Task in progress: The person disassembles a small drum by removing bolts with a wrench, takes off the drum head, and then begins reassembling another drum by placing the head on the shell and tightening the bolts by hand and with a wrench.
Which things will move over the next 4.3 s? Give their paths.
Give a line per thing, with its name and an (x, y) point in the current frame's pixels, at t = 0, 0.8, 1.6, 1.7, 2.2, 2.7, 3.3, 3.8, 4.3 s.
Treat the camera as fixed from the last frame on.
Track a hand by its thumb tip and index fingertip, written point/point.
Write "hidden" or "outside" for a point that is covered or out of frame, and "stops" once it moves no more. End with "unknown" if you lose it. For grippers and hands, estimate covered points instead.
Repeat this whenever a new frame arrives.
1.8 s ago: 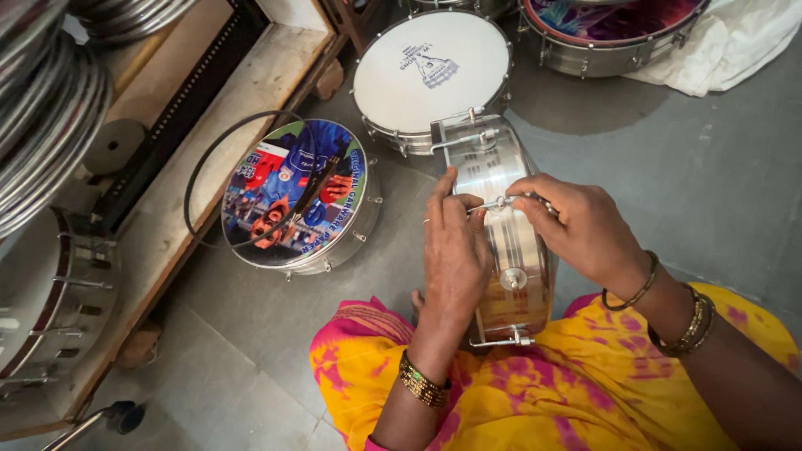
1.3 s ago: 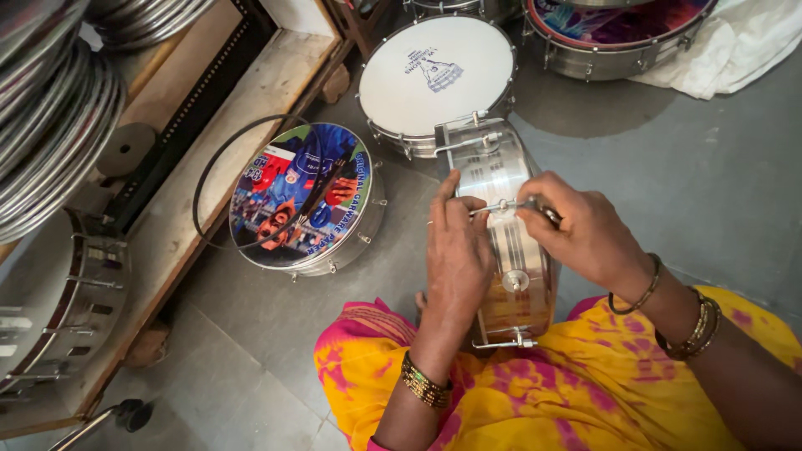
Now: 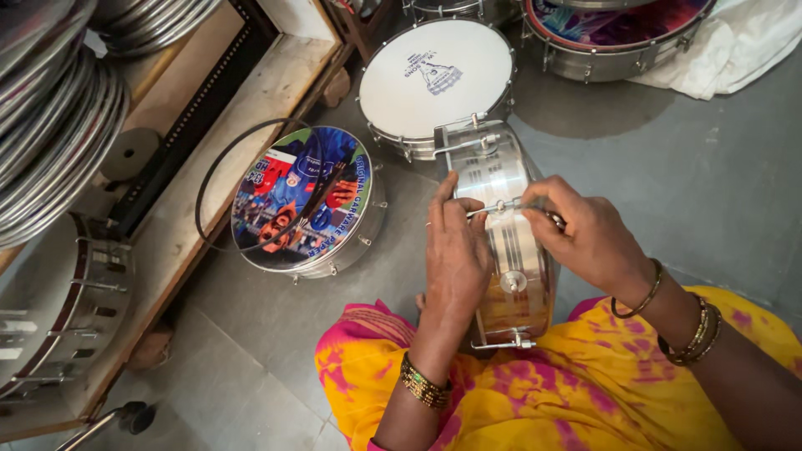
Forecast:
steel wrench: (553, 218) (546, 214) (544, 215) (545, 215) (549, 213) (559, 217) (561, 218) (564, 219) (621, 142)
steel tension bolt: (493, 209) (489, 208) (485, 212) (486, 212) (481, 216) (490, 214) (540, 203) (520, 212) (603, 125)
left hand: (482, 215)/(472, 205) (480, 216)/(471, 204) (474, 219)/(454, 199) (470, 226)/(448, 203) (446, 231)/(440, 221) (457, 225)/(450, 214) (483, 230)/(479, 199) (479, 243)/(498, 199) (480, 235)/(466, 186)
right hand: (526, 214)/(527, 193) (517, 213)/(516, 194) (520, 213)/(515, 191) (521, 214)/(516, 193) (518, 217)/(513, 196) (527, 217)/(521, 195) (572, 202)/(570, 193) (515, 222)/(514, 198) (586, 141)/(589, 143)

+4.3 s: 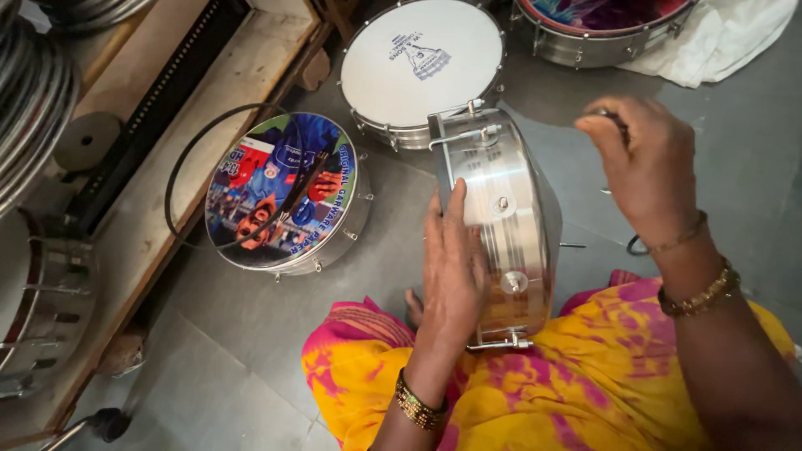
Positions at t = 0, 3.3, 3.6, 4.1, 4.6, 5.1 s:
steel drum: (501, 229) (459, 225) (492, 245) (487, 219) (473, 203) (481, 208)
steel wrench: (618, 132) hidden (607, 221) (569, 214) (532, 191) (523, 185)
steel tension bolt: (599, 114) hidden (580, 238) stops
steel tension bolt: (465, 135) (465, 135) (465, 135) (465, 135) (496, 233) (495, 229)
left hand: (473, 235)/(457, 184) (431, 200)/(418, 184) (466, 229)/(465, 215) (476, 203)/(468, 192) (473, 190)/(460, 176) (471, 189)/(459, 176)

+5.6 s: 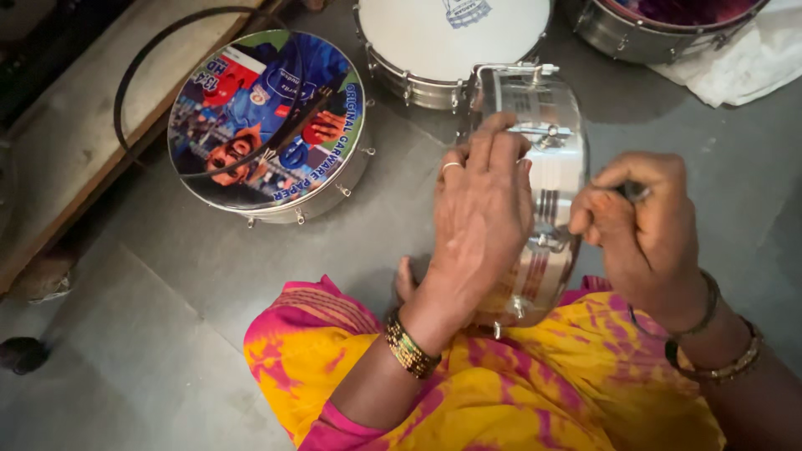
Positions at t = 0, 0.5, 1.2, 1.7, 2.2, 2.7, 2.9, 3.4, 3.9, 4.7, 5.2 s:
steel drum: (533, 200) (529, 205) (530, 197) (521, 192) (520, 187) (524, 192) (522, 187) (520, 187) (527, 195) (529, 191) (529, 201)
steel wrench: (601, 210) (601, 180) (650, 222) (573, 132) (555, 221) (611, 133) (578, 119) (554, 222) (609, 125) (587, 233) (576, 133)
steel tension bolt: (541, 241) (541, 213) (537, 182) (527, 193) (527, 181) (532, 190) (525, 185) (528, 178) (535, 193) (532, 175) (529, 200)
left hand: (522, 168)/(521, 135) (547, 110)/(509, 85) (531, 84)/(485, 71) (531, 93)/(486, 78) (532, 84)/(490, 70) (532, 89)/(489, 76) (527, 87)/(486, 75) (528, 83)/(485, 70) (533, 91)/(488, 81) (535, 81)/(491, 65) (530, 99)/(487, 92)
right hand: (598, 188)/(606, 171) (596, 156)/(602, 137) (665, 231)/(693, 219) (573, 88)/(555, 64) (560, 266)/(549, 268) (644, 87)/(635, 66) (579, 64)/(560, 59) (549, 268)/(541, 261) (626, 81)/(619, 63) (592, 274)/(592, 281) (570, 89)/(552, 77)

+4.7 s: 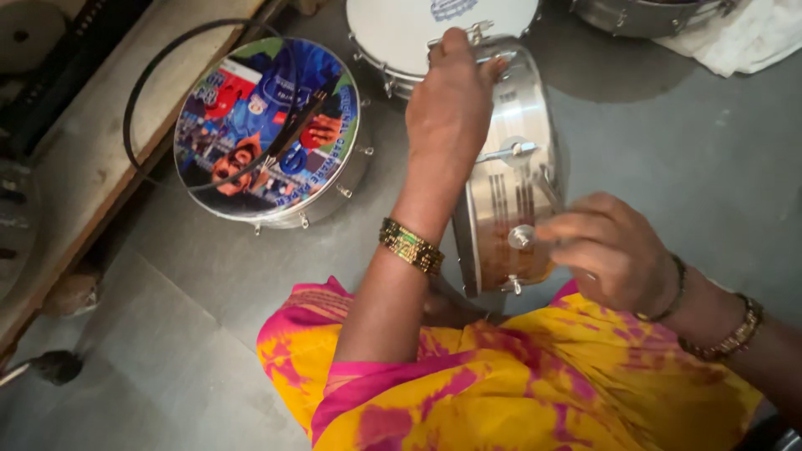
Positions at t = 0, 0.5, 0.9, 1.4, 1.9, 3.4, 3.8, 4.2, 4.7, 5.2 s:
steel wrench: (554, 200) (538, 107) (527, 174) (585, 94) (542, 121) (556, 131) (620, 180) (536, 108) (582, 233) (541, 99)
steel tension bolt: (506, 153) (502, 177) (503, 157) (506, 173) (501, 171) (501, 173) (505, 170) (500, 178) (510, 157) (506, 175)
left hand: (502, 62)/(460, 51) (498, 80)/(458, 76) (496, 64)/(457, 56) (501, 74)/(460, 70) (500, 73)/(461, 65) (507, 75)/(465, 66) (506, 75)/(465, 65) (503, 79)/(463, 72) (511, 63)/(470, 53) (504, 75)/(464, 68)
right hand: (563, 240)/(559, 245) (526, 65)/(511, 56) (520, 201)/(510, 187) (604, 41)/(590, 18) (523, 130)/(521, 113) (540, 134)/(543, 117) (628, 180)/(626, 184) (525, 63)/(512, 61) (573, 255)/(560, 232) (533, 50)/(521, 52)

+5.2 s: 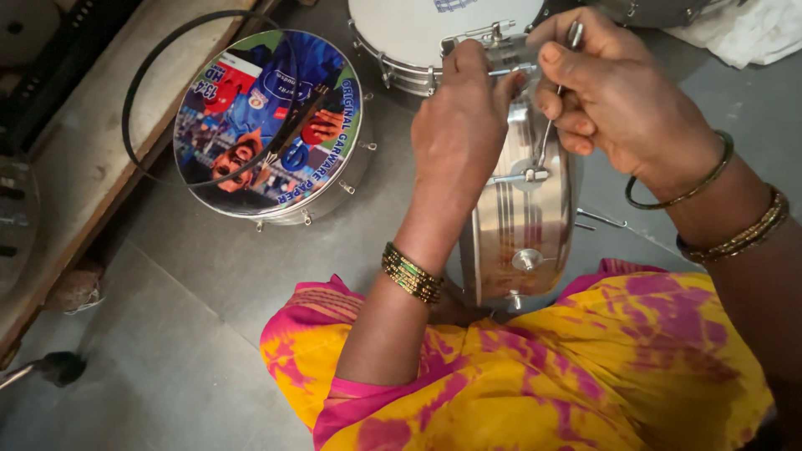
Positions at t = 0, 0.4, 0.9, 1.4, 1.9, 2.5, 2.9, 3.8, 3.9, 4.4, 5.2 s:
steel drum: (516, 178) (516, 179) (521, 186) (514, 183) (522, 180) (509, 180) (518, 179) (523, 193) stops
steel wrench: (556, 100) (569, 124) (629, 119) (561, 124) (650, 138) (556, 127) (721, 237) (574, 193) (572, 193) (589, 222) (579, 199)
left hand: (517, 75)/(475, 67) (519, 74)/(476, 63) (521, 81)/(477, 74) (517, 80)/(475, 74) (521, 76)/(477, 69) (517, 79)/(472, 72) (517, 75)/(486, 65) (509, 91)/(493, 72) stops
right hand: (549, 49)/(535, 51) (554, 125)/(549, 111) (646, 73)/(641, 42) (558, 98)/(556, 84) (667, 123)/(666, 88) (560, 86)/(559, 71) (710, 207)/(687, 204) (544, 197)/(548, 175) (546, 197)/(553, 170) (564, 212)/(549, 170) (543, 192)/(541, 165)

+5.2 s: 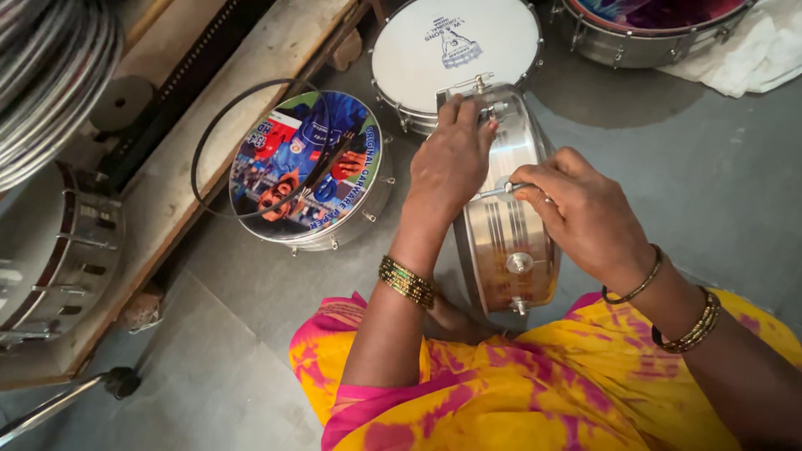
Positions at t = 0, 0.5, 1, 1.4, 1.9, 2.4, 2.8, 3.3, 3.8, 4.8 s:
steel wrench: (549, 200) (542, 198) hidden hidden hidden hidden hidden (583, 182) (548, 191) hidden
steel tension bolt: (499, 190) (486, 195) (495, 185) (479, 172) (475, 159) (473, 163) (504, 155) (516, 130) (460, 110) hidden
left hand: (490, 123)/(476, 105) (490, 132)/(481, 102) (468, 133)/(449, 96) (447, 205)/(451, 191) (445, 179)/(449, 172) (446, 189)/(428, 171) (460, 191)/(449, 169) (465, 204)/(475, 161) (468, 209)/(477, 159) (484, 97)/(456, 77)
right hand: (519, 197)/(516, 175) (513, 197)/(512, 177) (518, 194)/(517, 173) (513, 180)/(509, 161) (510, 165)/(504, 143) (508, 168)/(505, 148) (539, 156)/(542, 137) (547, 107)/(539, 95) (469, 116)/(456, 92) (586, 245)/(585, 235)

